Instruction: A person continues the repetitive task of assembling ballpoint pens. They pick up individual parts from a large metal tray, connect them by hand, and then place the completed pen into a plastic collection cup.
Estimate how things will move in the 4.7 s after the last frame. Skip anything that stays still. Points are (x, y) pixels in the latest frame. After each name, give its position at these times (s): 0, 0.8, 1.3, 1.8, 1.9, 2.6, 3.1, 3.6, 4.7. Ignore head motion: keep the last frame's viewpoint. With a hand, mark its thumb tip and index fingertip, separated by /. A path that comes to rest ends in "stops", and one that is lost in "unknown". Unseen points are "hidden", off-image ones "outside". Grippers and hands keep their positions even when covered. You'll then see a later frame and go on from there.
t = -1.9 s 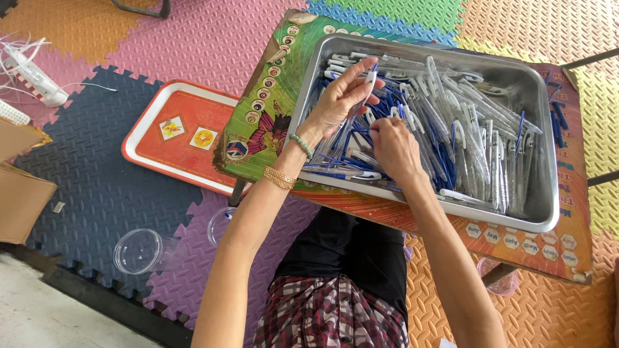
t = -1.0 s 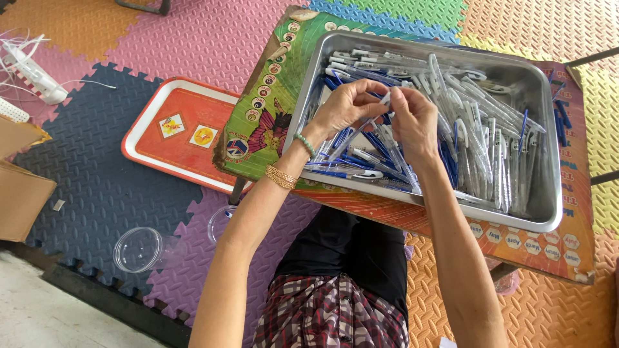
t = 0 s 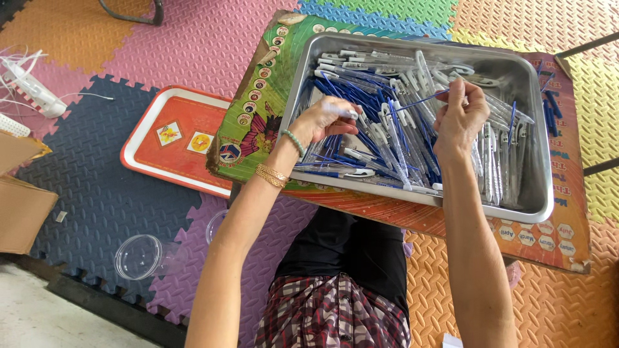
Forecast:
clear pen barrel with white clip: (343, 113) (356, 105) (342, 128) (346, 127) (345, 124) (344, 120) (346, 119) (345, 119) (351, 122)
thin blue ink refill: (418, 102) (401, 114) (394, 118) (392, 118) (394, 115) (397, 113) (398, 114) (399, 115) (390, 123)
left hand: (356, 110)/(362, 109) (359, 98)/(358, 82) (349, 144)/(352, 134) (361, 137)/(368, 123) (361, 135)/(367, 121) (362, 130)/(367, 114) (365, 130)/(371, 115) (369, 133)/(373, 116) (377, 137)/(379, 120)
right hand: (463, 79)/(455, 84) (436, 85)/(431, 89) (427, 87)/(422, 92) (430, 88)/(424, 92) (432, 87)/(427, 91) (442, 83)/(434, 88) (442, 84)/(436, 89) (439, 85)/(434, 89) (418, 95)/(417, 100)

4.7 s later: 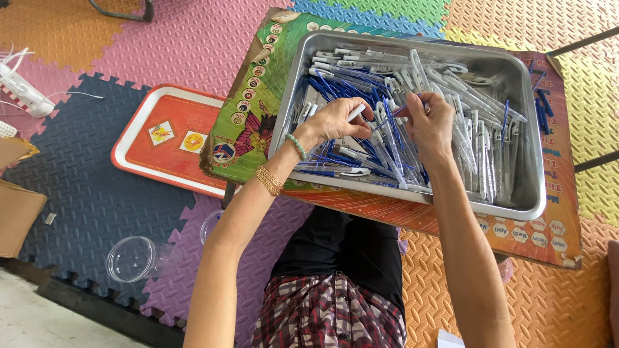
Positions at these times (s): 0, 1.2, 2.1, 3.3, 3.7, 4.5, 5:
clear pen barrel with white clip: (346, 120) (346, 132) (352, 129) (348, 133) (350, 135) (353, 127) (351, 128)
thin blue ink refill: (385, 121) (406, 101) (352, 130) (348, 134) (350, 136) hidden hidden
short dark blue pen tube: hidden hidden (406, 101) (402, 95) (399, 97) (394, 81) (391, 82)
left hand: (372, 135)/(374, 118) (375, 118)/(382, 113) (371, 98)/(383, 88) (374, 110)/(385, 108) (377, 114)/(385, 109) (371, 105)/(379, 99) (370, 104)/(379, 100)
right hand: (413, 92)/(412, 97) (446, 79)/(442, 84) (412, 94)/(409, 81) (404, 94)/(409, 80) (397, 95)/(400, 76) (393, 80)/(406, 67) (385, 80)/(391, 67)

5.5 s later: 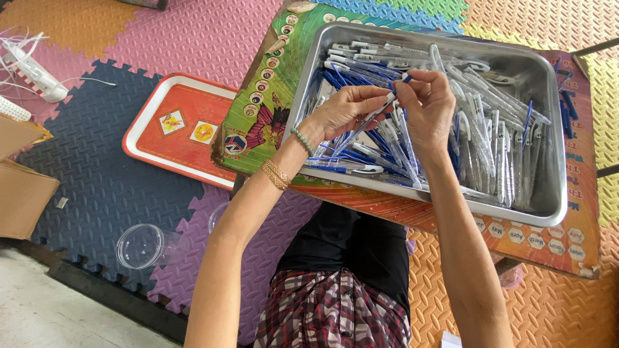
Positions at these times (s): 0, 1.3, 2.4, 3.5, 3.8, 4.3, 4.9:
clear pen barrel with white clip: (364, 125) (367, 116) (213, 227) (218, 222) (219, 217) (228, 226) hidden
left hand: (385, 100)/(393, 93) (388, 99)/(396, 84) (211, 211)/(202, 194) (225, 216)/(215, 208) (227, 212)/(216, 204) (223, 214)/(218, 203) (265, 153)/(265, 147)
right hand: (397, 82)/(410, 71) (407, 82)/(405, 87) (352, 160)/(352, 146) (361, 151)/(360, 143) (361, 150)/(360, 142) (363, 140)/(360, 130) (365, 139)/(364, 130)

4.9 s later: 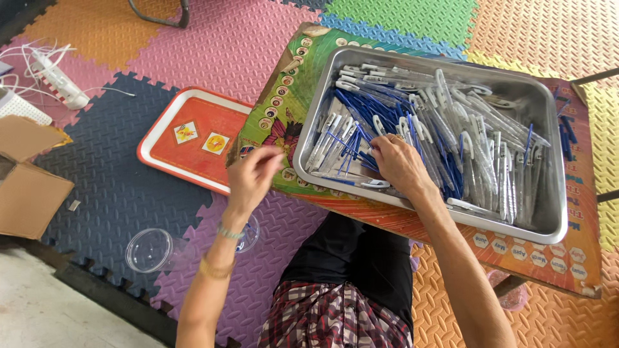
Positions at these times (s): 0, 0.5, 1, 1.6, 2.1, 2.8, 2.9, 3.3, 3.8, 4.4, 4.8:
thin blue ink refill: hidden hidden (354, 99) (340, 96) (341, 95) (343, 96) (348, 97) (354, 97) (373, 100) (363, 91) (359, 86)
left hand: (280, 159)/(280, 154) (371, 111)/(369, 108) (352, 87)/(356, 77) (328, 80)/(330, 70) (328, 79)/(330, 69) (332, 80)/(334, 69) (337, 81)/(339, 71) (348, 84)/(352, 75) (377, 95)/(380, 88) (373, 99)/(371, 91) (371, 95)/(368, 86)
right hand: (373, 151)/(372, 143) (369, 142)/(372, 134) (372, 146)/(369, 145) (382, 133)/(376, 125) (381, 132)/(375, 124) (380, 131)/(374, 124) (379, 131)/(374, 123) (379, 130)/(376, 121) (375, 130)/(379, 121) (368, 133)/(371, 132) (357, 150)/(354, 145)

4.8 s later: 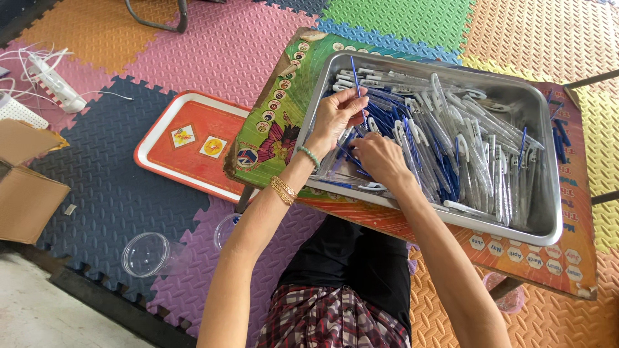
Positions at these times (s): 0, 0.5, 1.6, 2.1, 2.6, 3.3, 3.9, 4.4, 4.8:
short dark blue pen tube: hidden hidden hidden (395, 147) (394, 142) (403, 126) (417, 125) (436, 118) (435, 122)
thin blue ink refill: (358, 89) (359, 89) (354, 86) (355, 83) (364, 83) (374, 142) hidden hidden hidden
clear pen barrel with white clip: (375, 131) (375, 131) (375, 131) (375, 131) (382, 148) (375, 137) (365, 144) (379, 135) (379, 135)
left hand: (369, 97)/(366, 89) (370, 98)/(366, 89) (365, 95)/(361, 85) (368, 94)/(364, 82) (378, 101)/(380, 85) (378, 104)/(381, 86) (391, 121)/(398, 112) (398, 141)/(406, 116) (395, 142)/(402, 123)
right hand: (355, 152)/(352, 147) (357, 159)/(357, 149) (368, 173)/(372, 168) (377, 149)/(382, 139) (375, 141)/(380, 132) (396, 129)/(392, 121) (418, 124)/(425, 108) (427, 117)/(433, 114) (425, 120)/(428, 121)

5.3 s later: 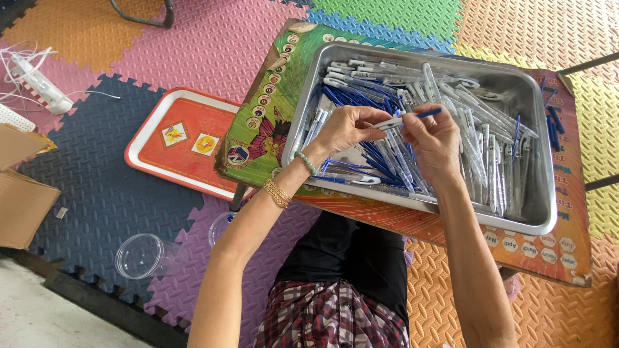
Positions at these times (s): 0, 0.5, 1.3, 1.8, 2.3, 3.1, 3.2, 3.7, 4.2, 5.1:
short dark blue pen tube: (424, 115) (422, 114) (421, 114) (421, 111) (420, 113) (420, 115) (421, 115) (419, 113) (434, 97) hidden
clear pen barrel with white clip: (371, 128) (371, 127) (372, 126) (372, 124) (371, 123) (371, 125) (371, 125) (369, 124) (392, 118) (245, 135)
left hand: (388, 138)/(394, 117) (386, 137)/(392, 116) (385, 138)/(390, 118) (385, 134)/(390, 116) (385, 133)/(389, 115) (384, 133)/(389, 116) (385, 133)/(389, 115) (382, 131)/(387, 114) (405, 128)/(410, 108) (253, 120)/(241, 78)
right hand: (407, 115)/(416, 110) (429, 107)/(429, 103) (424, 106)/(432, 102) (426, 106)/(432, 100) (425, 106)/(435, 103) (424, 109)/(437, 109) (425, 107)/(436, 108) (422, 108)/(430, 103) (431, 95)/(440, 94) (364, 144)/(361, 141)

